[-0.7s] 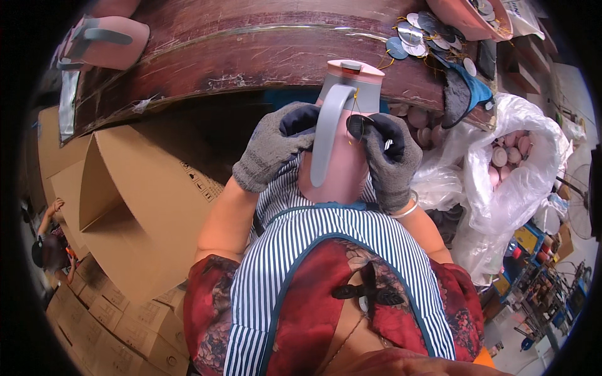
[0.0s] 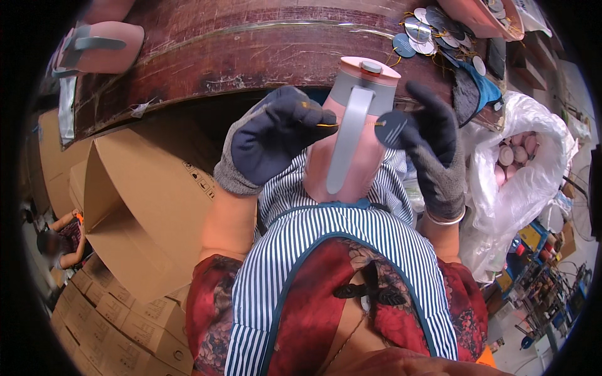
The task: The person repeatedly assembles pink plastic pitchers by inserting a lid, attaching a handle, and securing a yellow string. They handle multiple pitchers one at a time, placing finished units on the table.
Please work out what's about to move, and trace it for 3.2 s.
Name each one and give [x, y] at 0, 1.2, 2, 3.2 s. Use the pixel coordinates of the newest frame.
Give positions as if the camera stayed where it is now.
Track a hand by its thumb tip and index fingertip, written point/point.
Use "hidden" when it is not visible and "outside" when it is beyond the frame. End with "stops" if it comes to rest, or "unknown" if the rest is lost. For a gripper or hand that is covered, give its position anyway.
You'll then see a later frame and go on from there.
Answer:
pink pitcher with gray handle: [350, 133] [382, 143] [410, 193] [318, 162]
round tag with yellow string: [392, 130] [324, 114] hidden [238, 118]
round gray plastic pitcher base: hidden hidden [427, 217] [410, 173]
left hand: [280, 102]/[310, 100] [316, 116]/[326, 72] [389, 142]/[395, 110] [222, 103]/[217, 98]
right hand: [408, 140]/[416, 90] [451, 209]/[452, 210] [429, 218]/[438, 218] [377, 224]/[401, 149]

